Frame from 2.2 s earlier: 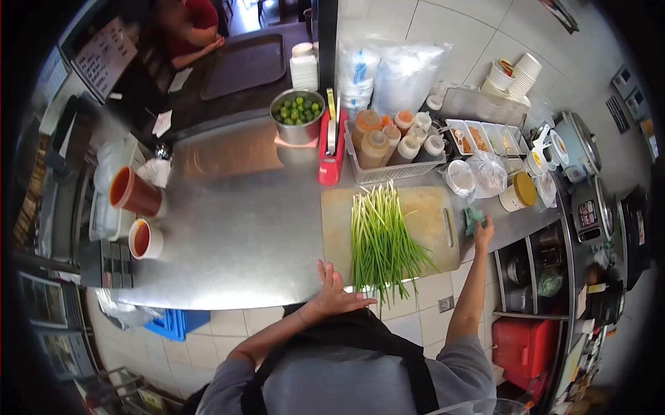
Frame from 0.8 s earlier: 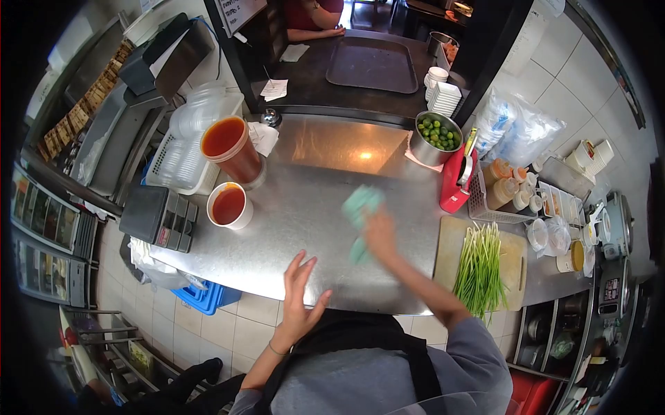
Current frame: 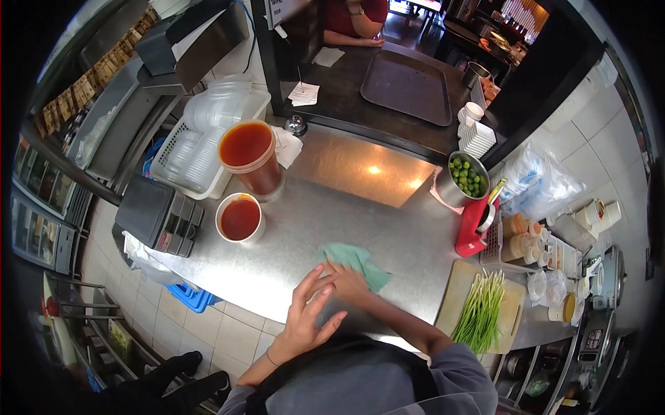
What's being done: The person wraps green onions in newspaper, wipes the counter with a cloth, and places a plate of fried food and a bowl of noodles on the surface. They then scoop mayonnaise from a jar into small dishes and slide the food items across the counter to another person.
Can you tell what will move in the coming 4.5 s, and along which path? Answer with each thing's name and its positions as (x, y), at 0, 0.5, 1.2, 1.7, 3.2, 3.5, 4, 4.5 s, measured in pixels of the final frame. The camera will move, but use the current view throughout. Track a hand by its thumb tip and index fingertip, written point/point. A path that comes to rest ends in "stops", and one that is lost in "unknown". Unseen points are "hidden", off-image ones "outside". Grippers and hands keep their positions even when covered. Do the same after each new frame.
green cleaning cloth: (354, 266) (356, 172) (357, 269) (411, 333) (419, 210) (346, 155) (293, 239) (377, 326)
left hand: (345, 313)/(329, 284) (313, 304)/(293, 274) (387, 376)/(390, 360) (422, 405)/(441, 390) (175, 202)/(153, 187) (175, 200)/(153, 184) (174, 201)/(153, 188) (173, 213)/(156, 187)
right hand: (324, 282)/(324, 262) (327, 171)/(329, 152) (328, 286)/(324, 271) (410, 336)/(416, 308) (394, 188)/(411, 181) (314, 146)/(326, 132) (267, 274)/(263, 250) (392, 352)/(368, 353)

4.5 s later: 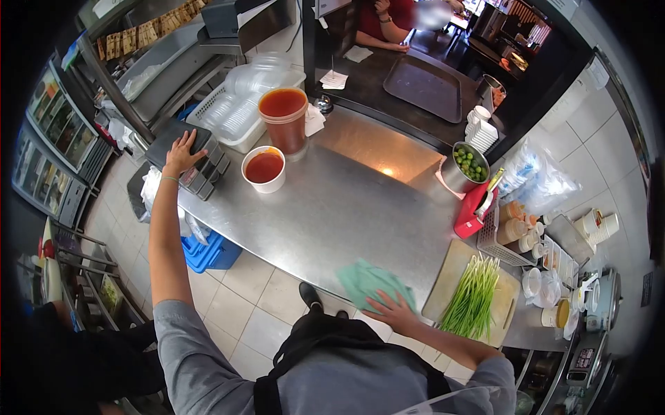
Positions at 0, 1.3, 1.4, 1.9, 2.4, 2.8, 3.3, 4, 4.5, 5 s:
green cleaning cloth: (374, 285) (243, 193) (229, 212) (188, 230) (205, 210) (264, 229) (370, 224) (342, 198) (391, 186) (382, 179)
left hand: (205, 152)/(194, 128) (207, 154)/(191, 132) (207, 154)/(191, 133) (207, 156)/(191, 133) (209, 160)/(192, 132) (202, 164)/(195, 138) (370, 210)/(377, 201) (374, 208)/(370, 168) (364, 191)/(381, 179) (385, 189)/(385, 178)
right hand: (385, 316)/(362, 311) (214, 209)/(216, 193) (208, 238)/(204, 232) (190, 230)/(180, 221) (182, 219)/(177, 214) (261, 227)/(260, 225) (383, 219)/(394, 190) (340, 218)/(338, 198) (383, 195)/(412, 164) (357, 217)/(355, 205)

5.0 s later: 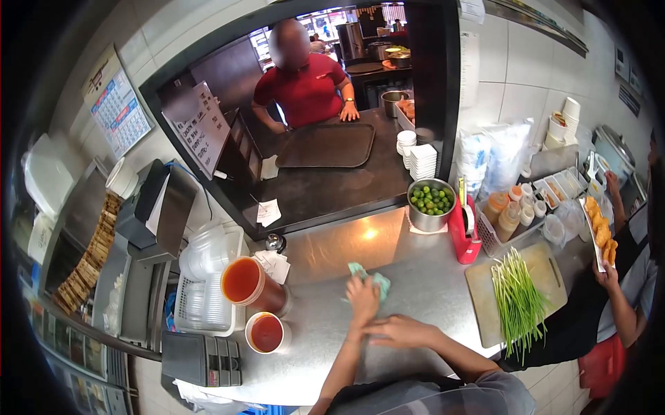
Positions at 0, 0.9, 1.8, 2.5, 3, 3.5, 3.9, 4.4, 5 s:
green cleaning cloth: (369, 282) (370, 287) (371, 286) (358, 286) (352, 290) stops
small white square dish: (424, 151) (424, 151) (420, 139) (399, 276) (396, 281) stops
white plate of fried food: (601, 232) (601, 232) (601, 232) (601, 232) (601, 232) (499, 314) (481, 312) (453, 300) (447, 293)
left hand: (378, 287)/(371, 277) (382, 291)/(377, 275) (383, 292)/(378, 278) (372, 294)/(365, 281) (370, 285)/(359, 268) (473, 296)/(492, 288) (446, 292)/(477, 283) (416, 281)/(440, 275) (421, 270)/(421, 279)
right hand: (372, 345)/(363, 333) (402, 174)/(404, 167) (413, 142)/(415, 143) (391, 299)/(390, 287) (532, 333)/(532, 319) (535, 339)/(532, 330) (519, 333)/(515, 323) (480, 323)/(477, 311) (470, 319)/(468, 308)

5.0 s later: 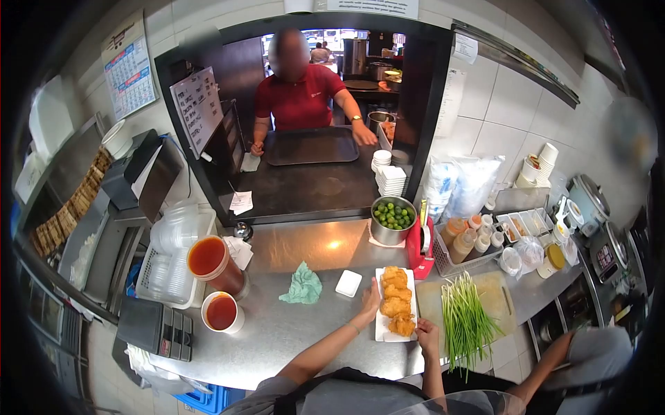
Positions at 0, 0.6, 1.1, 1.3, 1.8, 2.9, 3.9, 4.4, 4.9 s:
white plate of fried food: (396, 303) (394, 280) stops
mayonnaise jar: (549, 265) (549, 265) (549, 265) (549, 265) (552, 261) (550, 287) (296, 337) (331, 328) (323, 330)
yellow jar lid: (556, 257) (556, 257) (556, 257) (556, 257) (557, 255) (563, 277) (309, 326) (349, 319) (342, 325)
left hand: (374, 277)/(373, 287) (375, 275)/(371, 272) (379, 290)/(370, 279) (376, 288)/(368, 279) (377, 289)/(364, 277) (421, 323)/(402, 292) (276, 353)/(271, 326) (329, 355)/(290, 306) (248, 354)/(257, 345)
right hand: (415, 330)/(415, 319) (416, 305)/(418, 291) (416, 306)/(424, 292) (431, 306)/(439, 289) (541, 258)/(555, 252) (559, 291)/(571, 282) (301, 353)/(301, 308) (341, 344)/(350, 293) (336, 364)/(339, 299)

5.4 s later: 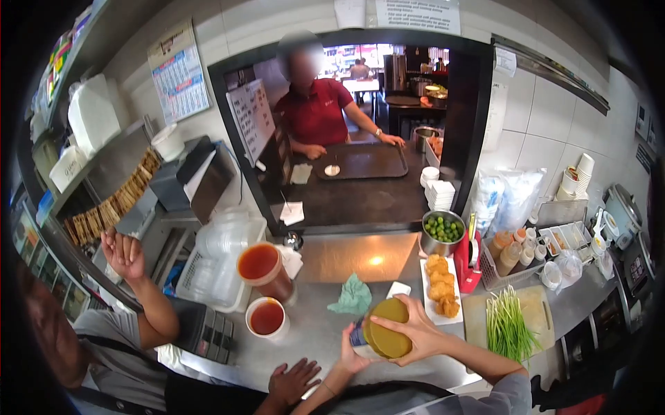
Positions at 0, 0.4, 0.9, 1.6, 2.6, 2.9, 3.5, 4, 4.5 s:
mayonnaise jar: (372, 334) (367, 334) (366, 314) (370, 314) (348, 353) (360, 346) stops
yellow jar lid: (389, 328) (406, 325) (421, 348) stops
small white square dish: (443, 189) (443, 189) (443, 189) (441, 188) (377, 338) hidden hidden hidden hidden
white plastic spoon: hidden hidden hidden hidden (358, 356) (372, 351) stops
left hand: (350, 324)/(376, 318) (343, 318)/(369, 319) (345, 313)/(368, 306) (316, 324)/(339, 319) (326, 349)/(352, 339) (324, 352)/(347, 333) (335, 356)/(349, 339) stops
right hand: (394, 360)/(375, 321) (421, 360)/(397, 311) (451, 347)/(455, 335) (445, 194)/(444, 194) (390, 344)/(387, 343) (411, 329)/(410, 325) (386, 347)/(385, 341) (385, 345)/(383, 343) (396, 335)/(396, 338)

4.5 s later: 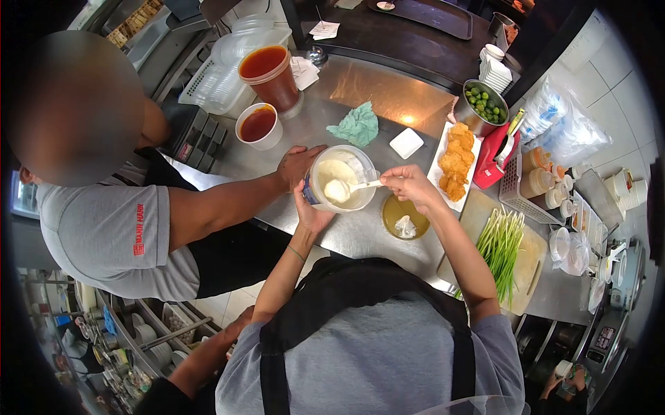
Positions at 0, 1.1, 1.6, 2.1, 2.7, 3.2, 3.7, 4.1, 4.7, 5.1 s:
mayonnaise jar: (340, 179) (322, 186) (335, 181) (344, 183) (320, 187) (316, 193) (325, 193) (324, 201) (354, 208) (356, 210)
yellow jar lid: (405, 216) (405, 216) (405, 216) (405, 216) (405, 216) (405, 216) (405, 216) (405, 216) (389, 192) (373, 214)
white plastic spoon: (351, 188) (374, 178) (355, 176) (355, 196) (378, 160) (376, 175) (349, 182) (322, 188) (363, 207) hidden
left hand: (300, 180)/(329, 167) (285, 189)/(310, 176) (295, 178)/(320, 166) (305, 179)/(330, 165) (283, 189)/(308, 175) (278, 196)/(303, 182) (286, 193)/(313, 179) (290, 197)/(320, 185) (317, 199)/(349, 194) (329, 191)/(360, 189)
right hand: (381, 180)/(380, 184) (393, 179)/(392, 178) (383, 173)/(381, 170) (373, 196)/(373, 196) (409, 164)/(406, 165) (394, 187)/(390, 183) (376, 178)/(378, 175) (434, 206)/(443, 203) (399, 224)/(408, 201) (352, 268)/(363, 195)

